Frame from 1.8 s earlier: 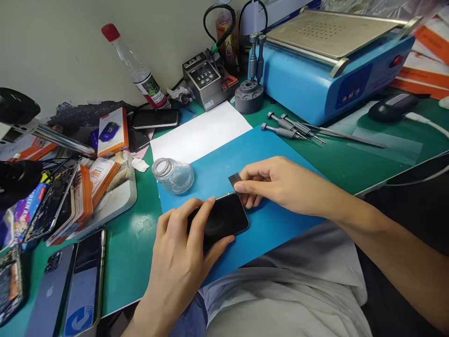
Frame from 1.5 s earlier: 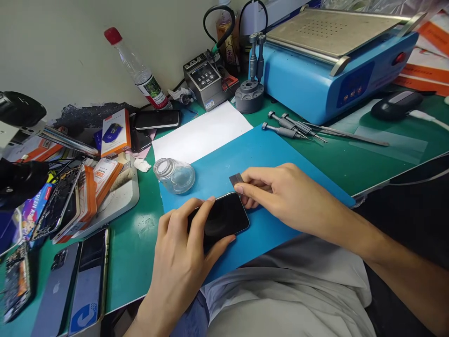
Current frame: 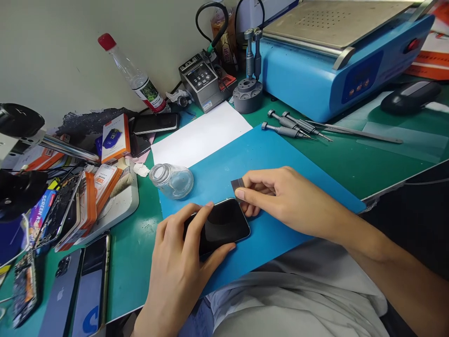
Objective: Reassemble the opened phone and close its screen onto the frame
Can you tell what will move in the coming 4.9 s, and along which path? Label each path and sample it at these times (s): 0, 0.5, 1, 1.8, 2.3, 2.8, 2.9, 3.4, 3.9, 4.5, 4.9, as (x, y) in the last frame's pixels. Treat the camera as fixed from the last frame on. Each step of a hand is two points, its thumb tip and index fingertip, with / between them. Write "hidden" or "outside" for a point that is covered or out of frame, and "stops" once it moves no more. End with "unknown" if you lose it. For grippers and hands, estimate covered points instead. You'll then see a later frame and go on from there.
black-screen smartphone: (217, 227) (218, 226) (217, 225) (213, 231) (207, 241) (206, 235) (212, 227) (207, 234) (187, 215) (217, 223) (213, 226)
thin metal razor blade: (239, 188) (238, 187) (239, 197) (264, 173) (260, 174) (260, 171) (260, 171) (258, 171) (257, 175) (249, 182) (234, 197)
left hand: (223, 233)/(210, 204) (225, 234)/(211, 202) (224, 233)/(209, 202) (222, 242)/(198, 207) (230, 269)/(181, 210) (230, 262)/(191, 205) (233, 248)/(205, 201) (190, 261)/(182, 218) (144, 203)/(187, 180) (237, 247)/(214, 196) (226, 242)/(199, 207)
right hand: (233, 190)/(244, 207) (232, 189)/(246, 205) (237, 195)/(256, 213) (259, 171)/(262, 185) (260, 176)/(257, 180) unknown

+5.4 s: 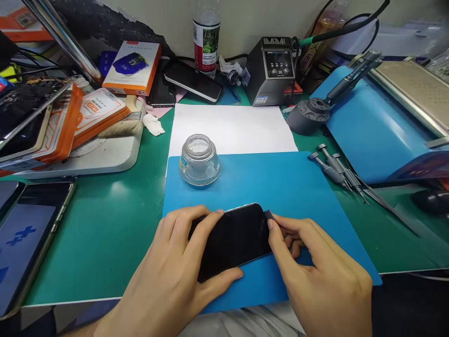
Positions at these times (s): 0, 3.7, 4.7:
left hand: (235, 262)/(222, 211) (230, 252)/(221, 213) (231, 255)/(220, 211)
right hand: (275, 221)/(271, 221) (276, 219)/(283, 246) (272, 218)/(283, 244)

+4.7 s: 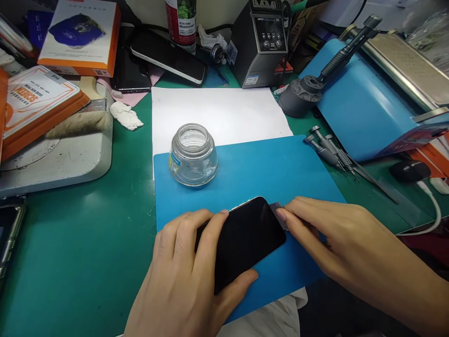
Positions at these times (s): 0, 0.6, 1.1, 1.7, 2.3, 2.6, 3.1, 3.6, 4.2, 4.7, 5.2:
black-screen smartphone: (240, 241) (239, 245) (240, 243) (241, 244) (242, 243) (240, 243) (240, 244) (241, 245) (240, 244) (242, 245) (259, 238)
thin metal razor blade: (278, 213) (277, 213) (281, 215) (281, 216) (274, 203) (275, 205) (283, 211) (286, 219) (281, 216) (285, 217) (300, 194)
left hand: (243, 258)/(224, 212) (248, 259)/(223, 213) (250, 261)/(226, 213) (245, 260)/(227, 213) (242, 259)/(227, 215) (241, 257)/(225, 213) (240, 258)/(226, 214) (241, 256)/(226, 215) (240, 254)/(223, 214) (250, 264)/(229, 209) (250, 252)/(234, 205)
right hand: (282, 212)/(294, 236) (279, 213)/(290, 234) (281, 208)/(294, 234) (281, 209)/(296, 234) (277, 199)/(290, 224) (279, 202)/(288, 224) (282, 205)/(303, 233) (291, 216)/(303, 243) (286, 217)/(300, 242) (294, 206)/(305, 237) (318, 190)/(310, 192)

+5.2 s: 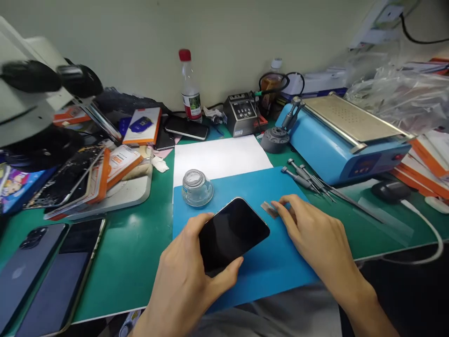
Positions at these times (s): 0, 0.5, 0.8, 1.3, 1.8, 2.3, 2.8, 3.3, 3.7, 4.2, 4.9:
black-screen smartphone: (230, 235) (224, 237) (222, 241) (220, 245) (217, 250) (218, 250) (217, 251) (217, 252) (216, 253) (215, 254) (222, 253)
thin metal razor blade: (269, 210) (265, 215) (262, 210) (255, 214) (215, 220) (217, 223) (218, 222) (223, 219) (231, 216) (237, 215) (244, 215)
left hand: (229, 249)/(211, 211) (221, 250)/(220, 209) (220, 253)/(219, 213) (211, 268)/(214, 227) (216, 276)/(203, 227) (213, 278)/(202, 228) (213, 274)/(201, 227) (211, 270)/(202, 227) (209, 268)/(202, 228) (207, 266)/(204, 227) (221, 263)/(220, 227)
right hand: (275, 205)/(281, 209) (280, 215)/(272, 211) (262, 213)/(268, 211) (262, 213)/(259, 213) (225, 217)/(218, 217) (225, 219)/(220, 220) (223, 215)/(221, 223) (224, 213)/(224, 218) (233, 212)/(232, 218) (239, 213)/(234, 214) (245, 217)/(241, 213)

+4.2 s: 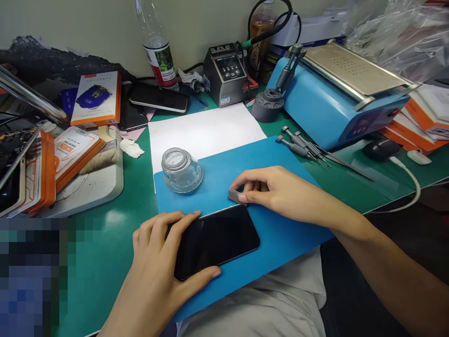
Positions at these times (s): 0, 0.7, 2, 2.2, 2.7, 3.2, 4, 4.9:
black-screen smartphone: (214, 241) (223, 239) (226, 245) (229, 241) (229, 241) (228, 240) (227, 242) (228, 248)
thin metal razor blade: (235, 196) (244, 195) (265, 202) (260, 197) (233, 211) (228, 212) (240, 202) (259, 204)
left hand: (207, 254)/(198, 215) (222, 248)/(217, 212) (223, 251)/(218, 219) (229, 256)/(224, 216) (239, 266)/(220, 213) (239, 263)/(220, 212) (232, 258)/(222, 215) (226, 255)/(224, 225)
right hand: (237, 193)/(231, 195) (245, 197)/(239, 194) (269, 201)/(260, 189) (265, 196)/(252, 192) (244, 206)/(236, 208) (240, 207)/(232, 208) (237, 203)/(240, 205) (255, 211)/(255, 206)

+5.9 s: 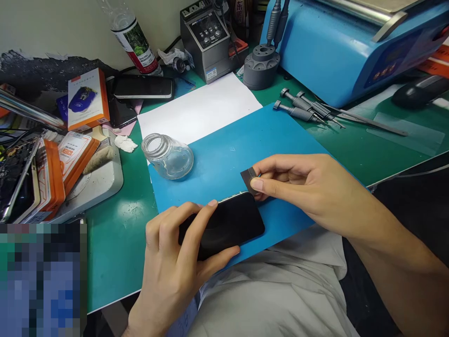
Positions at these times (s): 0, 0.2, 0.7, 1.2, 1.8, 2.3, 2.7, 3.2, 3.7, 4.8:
thin metal razor blade: (250, 180) (247, 180) (249, 182) (251, 182) (257, 185) (260, 188) (262, 190) (266, 193) (264, 193) (251, 196)
left hand: (223, 233)/(214, 202) (224, 234)/(215, 202) (226, 234)/(212, 204) (226, 233)/(210, 203) (225, 234)/(208, 208) (224, 234)/(212, 214) (223, 232)/(211, 219) (224, 232)/(214, 211) (223, 231)/(213, 211) (230, 231)/(205, 196)
right hand: (245, 186)/(244, 179) (245, 181)/(243, 182) (246, 184)/(243, 183) (251, 181)/(250, 181) (254, 187)/(256, 183) (255, 188)/(261, 198) (260, 190)/(262, 199) (264, 190)/(260, 198) (264, 187)/(266, 204) (249, 192)/(262, 209)

